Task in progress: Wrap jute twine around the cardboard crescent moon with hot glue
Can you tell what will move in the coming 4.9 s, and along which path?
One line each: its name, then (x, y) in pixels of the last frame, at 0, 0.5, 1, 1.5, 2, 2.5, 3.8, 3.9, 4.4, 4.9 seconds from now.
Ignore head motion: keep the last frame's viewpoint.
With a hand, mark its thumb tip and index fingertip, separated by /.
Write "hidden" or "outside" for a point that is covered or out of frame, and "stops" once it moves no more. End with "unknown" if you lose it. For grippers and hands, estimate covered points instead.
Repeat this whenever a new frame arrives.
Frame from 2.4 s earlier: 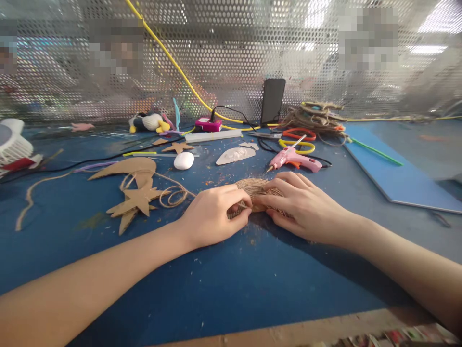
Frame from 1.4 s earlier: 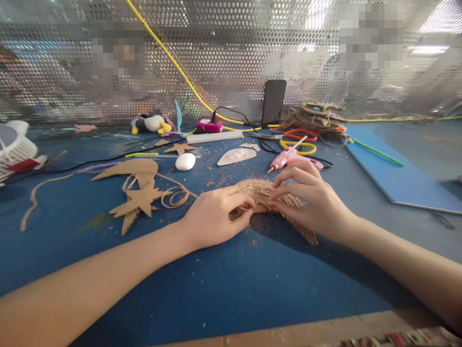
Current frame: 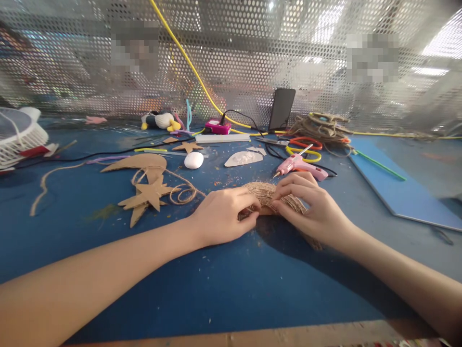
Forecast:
twine-covered cardboard crescent moon: (264, 196) (272, 197) (274, 198) stops
left hand: (254, 213)/(259, 212) (254, 213)/(258, 212) (252, 213)/(258, 213) (252, 213)/(259, 213) (253, 213)/(258, 213) (254, 213)/(258, 212) (252, 213)/(258, 213) (252, 214)/(258, 213) (252, 213)/(258, 213) (250, 213)/(248, 212)
right hand: (278, 201)/(277, 204) (299, 184)/(289, 193) (301, 180)/(299, 181) (332, 160)/(326, 165) (325, 157)/(328, 165) (303, 177)/(292, 177) (302, 177)/(302, 175) (301, 177)/(306, 177) (316, 170)/(305, 170) (300, 173)/(306, 174)

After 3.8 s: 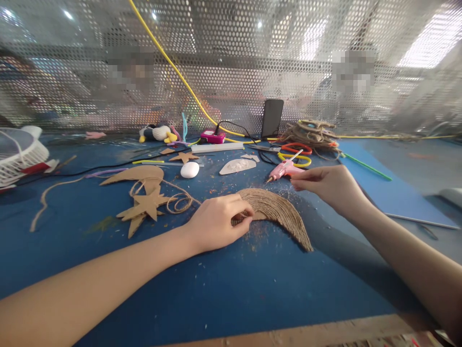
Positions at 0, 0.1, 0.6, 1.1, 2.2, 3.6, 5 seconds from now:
pink hot glue gun: (286, 170) (286, 170) (286, 170) (287, 170) (287, 169) (273, 180) (276, 180)
left hand: (246, 219)/(251, 218) (246, 219)/(251, 218) (246, 219)/(251, 218) (244, 218)/(242, 218) (244, 207)/(243, 214) stops
right hand: (292, 182)/(292, 180) (291, 182)/(296, 182) (304, 174)/(295, 174) (291, 177)/(298, 178) (291, 175)/(305, 178) (281, 189)/(281, 178) (286, 186)/(282, 174)

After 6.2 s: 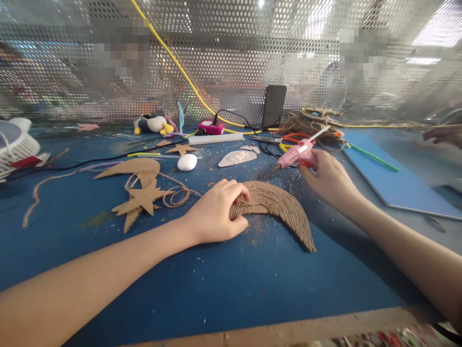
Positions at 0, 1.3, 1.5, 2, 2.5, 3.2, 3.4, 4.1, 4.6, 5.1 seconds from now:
pink hot glue gun: (299, 154) (306, 167) stops
right hand: (300, 166)/(304, 154) (290, 189)/(289, 191) (294, 179)/(290, 183) (303, 158)/(295, 167) unknown

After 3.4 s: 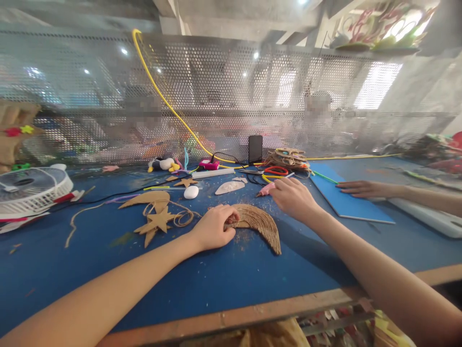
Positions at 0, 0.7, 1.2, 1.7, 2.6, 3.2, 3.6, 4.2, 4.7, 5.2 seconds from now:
left hand: (226, 229)/(237, 223) (229, 228)/(239, 221) (230, 230)/(240, 220) (230, 229)/(240, 220) (230, 229)/(241, 218) (234, 228)/(237, 216) (235, 230)/(237, 220) (234, 226)/(237, 226) (236, 229)/(239, 229) (238, 231)/(239, 231)
right hand: (273, 193)/(270, 197) (257, 167)/(258, 169) (219, 136)/(222, 142) (223, 179)/(224, 175) (232, 174)/(233, 173) (260, 216)/(251, 209) (254, 225)/(249, 208) (260, 224)/(249, 225) stops

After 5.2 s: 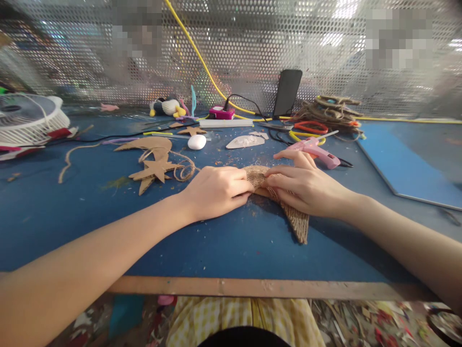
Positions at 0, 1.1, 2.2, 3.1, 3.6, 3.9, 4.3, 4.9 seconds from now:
twine-covered cardboard crescent moon: (261, 178) (260, 177) (268, 180) (272, 181) (272, 184) stops
pink hot glue gun: (310, 149) (310, 149) (310, 149) (313, 137) (287, 150) (281, 155) stops
left hand: (248, 192)/(250, 193) (249, 195)/(247, 195) (247, 186)/(247, 186) stops
right hand: (277, 189)/(267, 190) (275, 190)/(260, 186) (281, 173)/(274, 167) (309, 147)/(317, 153) (288, 164)/(302, 160) (288, 166)/(294, 162) (287, 166)/(291, 162) (292, 160)/(291, 158)

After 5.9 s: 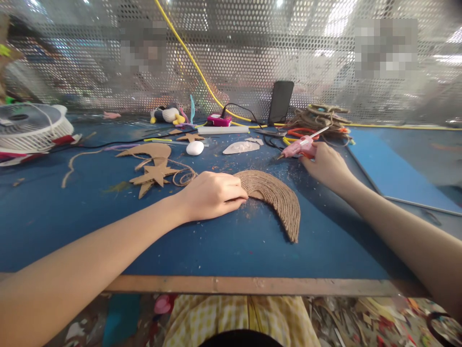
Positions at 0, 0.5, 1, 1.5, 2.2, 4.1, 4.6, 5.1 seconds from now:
twine-covered cardboard crescent moon: (267, 186) (262, 184) (268, 164) (249, 157) (228, 150) (213, 138) (222, 121) (286, 83)
scissors with red and yellow handles: (297, 135) (297, 135) (297, 135) (297, 135) (297, 135) (290, 94) (331, 97) (369, 128)
length of jute twine: (184, 176) (183, 176) (177, 177) (154, 168) (154, 168) (154, 168) (154, 168) hidden
left hand: (244, 199)/(244, 200) (246, 201)/(237, 202) (244, 189)/(237, 197) (245, 162)/(239, 153) (216, 155)/(217, 155) (215, 149)/(212, 144) (223, 143)/(216, 131) (287, 107)/(273, 97)
right hand: (301, 158)/(307, 149) (264, 196)/(267, 174) (273, 180)/(281, 156) (262, 180)/(263, 146) (275, 105)/(281, 106) (280, 101)/(285, 96) (284, 115)/(295, 120) (284, 150)/(304, 137)

